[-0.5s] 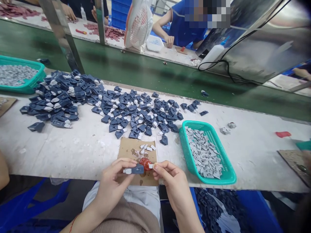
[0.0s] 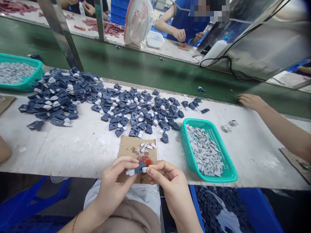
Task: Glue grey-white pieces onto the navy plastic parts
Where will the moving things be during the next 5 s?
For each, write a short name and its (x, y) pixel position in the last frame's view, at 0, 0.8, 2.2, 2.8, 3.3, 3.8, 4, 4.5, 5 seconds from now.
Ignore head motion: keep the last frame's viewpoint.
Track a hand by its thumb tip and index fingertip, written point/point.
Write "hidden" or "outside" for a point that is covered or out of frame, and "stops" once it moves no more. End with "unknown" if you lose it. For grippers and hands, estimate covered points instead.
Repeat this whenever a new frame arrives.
navy plastic part with white tip: (139, 168) (140, 172) (124, 91) (139, 95) (151, 111) (168, 139) (170, 143) (148, 107) (119, 76)
small grey-white piece: (145, 170) (145, 174) hidden hidden (166, 104) (196, 137) (196, 145) (162, 103) hidden
left hand: (136, 171)/(139, 169) (139, 173)/(142, 171) (134, 90)/(132, 87) (150, 91)/(154, 89) (158, 107)/(167, 103) (188, 138)/(198, 133) (187, 146)/(199, 141) (161, 105)/(163, 99) (133, 66)/(131, 66)
right hand: (146, 166)/(150, 171) (147, 164)/(144, 162) (203, 143)/(195, 140) (201, 141)/(194, 140) (201, 140)/(195, 139) (209, 133)/(191, 124) (202, 139)/(187, 129) (217, 132)/(194, 128) (204, 136)/(196, 134)

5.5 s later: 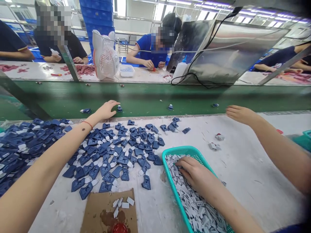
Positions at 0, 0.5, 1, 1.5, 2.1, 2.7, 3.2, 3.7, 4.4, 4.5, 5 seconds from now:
navy plastic part with white tip: (120, 108) (110, 111) (69, 214) outside outside outside outside outside outside outside outside
small grey-white piece: hidden (179, 167) (166, 198) outside outside outside outside outside outside outside outside
left hand: (115, 111)/(119, 105) (113, 107)/(113, 109) (99, 162)/(105, 172) outside/(93, 217) outside outside outside outside outside outside outside
right hand: (180, 166)/(175, 169) (182, 166)/(179, 167) (166, 197)/(164, 191) outside outside outside outside outside outside outside outside

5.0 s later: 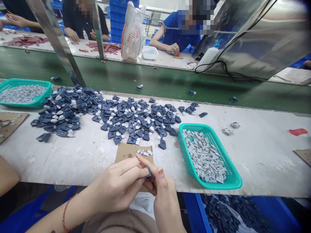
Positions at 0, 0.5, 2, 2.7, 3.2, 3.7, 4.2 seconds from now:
navy plastic part with white tip: (148, 172) (150, 165) (46, 78) stops
navy plastic part with white tip: (139, 87) (139, 87) (129, 83) (126, 152) (119, 165) (122, 168) (125, 173)
small grey-white piece: (147, 172) (152, 164) hidden hidden hidden hidden hidden
small grey-white piece: hidden hidden (194, 133) (151, 170) (145, 170) (147, 169) (137, 178)
left hand: (140, 177)/(151, 180) (144, 165)/(152, 170) (133, 84)/(130, 84) (126, 150)/(124, 147) (118, 161)/(120, 162) (126, 170)/(124, 164) (128, 179)/(129, 177)

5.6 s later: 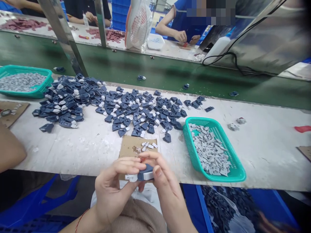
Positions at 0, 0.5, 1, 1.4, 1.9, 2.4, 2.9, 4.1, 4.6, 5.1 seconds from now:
navy plastic part with white tip: (143, 173) (145, 175) (156, 167) (162, 158) (127, 56) (98, 60) (55, 66) stops
navy plastic part with white tip: (141, 78) (141, 78) (141, 78) (141, 78) (141, 78) (149, 58) (151, 62) (167, 77) (127, 142) (130, 153)
small grey-white piece: hidden hidden hidden hidden hidden hidden hidden (181, 152) (154, 162) (152, 162)
left hand: (140, 174)/(139, 173) (147, 175)/(147, 174) (149, 175)/(164, 171) (156, 156)/(168, 155) (120, 65)/(118, 64) (126, 71)/(123, 72) (135, 75)/(132, 74) (147, 88)/(147, 92) (133, 139)/(132, 136) (131, 151)/(129, 148)
right hand: (155, 162)/(142, 156) (155, 165)/(140, 158) (175, 159)/(145, 152) (175, 149)/(148, 140) unknown

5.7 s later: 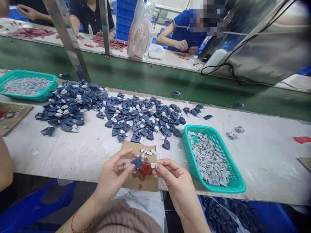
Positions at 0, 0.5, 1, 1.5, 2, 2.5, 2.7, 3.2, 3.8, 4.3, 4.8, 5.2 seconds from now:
navy plastic part with white tip: (136, 164) (140, 168) (139, 170) (140, 174) (144, 185) (154, 180) (154, 179) (160, 166) (121, 83) (102, 81) stops
navy plastic part with white tip: (175, 93) (175, 93) (175, 93) (175, 93) (175, 93) (175, 93) (175, 93) (175, 93) (175, 93) (175, 93) (173, 81) (169, 157)
small grey-white piece: (154, 166) (146, 172) (143, 173) (144, 176) (151, 185) (161, 184) (160, 182) (167, 169) hidden hidden hidden hidden
small grey-white piece: hidden hidden hidden hidden hidden hidden hidden hidden hidden hidden (206, 143) (181, 162)
left hand: (134, 163)/(134, 151) (133, 174)/(135, 165) (132, 177)/(137, 170) (135, 183)/(135, 180) (144, 190)/(139, 181) (157, 191)/(158, 174) (160, 183)/(165, 174) (169, 170)/(165, 164) (129, 83)/(125, 82) (134, 82)/(132, 80) (150, 89)/(150, 92) (187, 156)/(168, 163)
right hand: (156, 164)/(156, 164) (149, 170)/(149, 170) (145, 171)/(146, 171) (144, 171)/(147, 172) (151, 167)/(136, 170) (166, 168)/(146, 157) (179, 175)/(149, 154) (179, 192)/(162, 142) (198, 141)/(193, 140) (200, 138)/(197, 140) (209, 146)/(203, 143) (181, 162)/(183, 147)

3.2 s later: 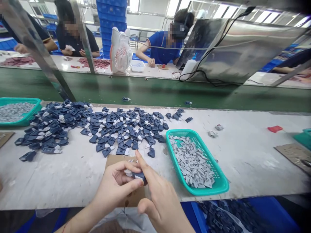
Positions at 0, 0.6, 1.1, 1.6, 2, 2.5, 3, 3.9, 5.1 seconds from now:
navy plastic part with white tip: (138, 176) (105, 98) (87, 98) stops
navy plastic part with white tip: (126, 99) (126, 99) (126, 99) (123, 105) (131, 167) (115, 179) (106, 185) (106, 191) (106, 188)
small grey-white piece: hidden hidden hidden (179, 146) (150, 169) (133, 175) (135, 182) (130, 182) (114, 189)
left hand: (142, 179)/(139, 173) (110, 98)/(108, 97) (116, 96)/(115, 95) (126, 103)/(128, 105) (153, 163)/(141, 172) (135, 174)/(134, 175) (112, 178)/(117, 172) (111, 189)/(109, 179) (111, 194)/(110, 194)
right hand: (141, 200)/(136, 152) (178, 145)/(174, 144) (179, 142)/(178, 143) (182, 149)/(178, 147) (153, 169)/(147, 155) (137, 180)/(135, 177) (136, 179)/(138, 187) (131, 177)/(136, 186) (115, 186)/(119, 194)

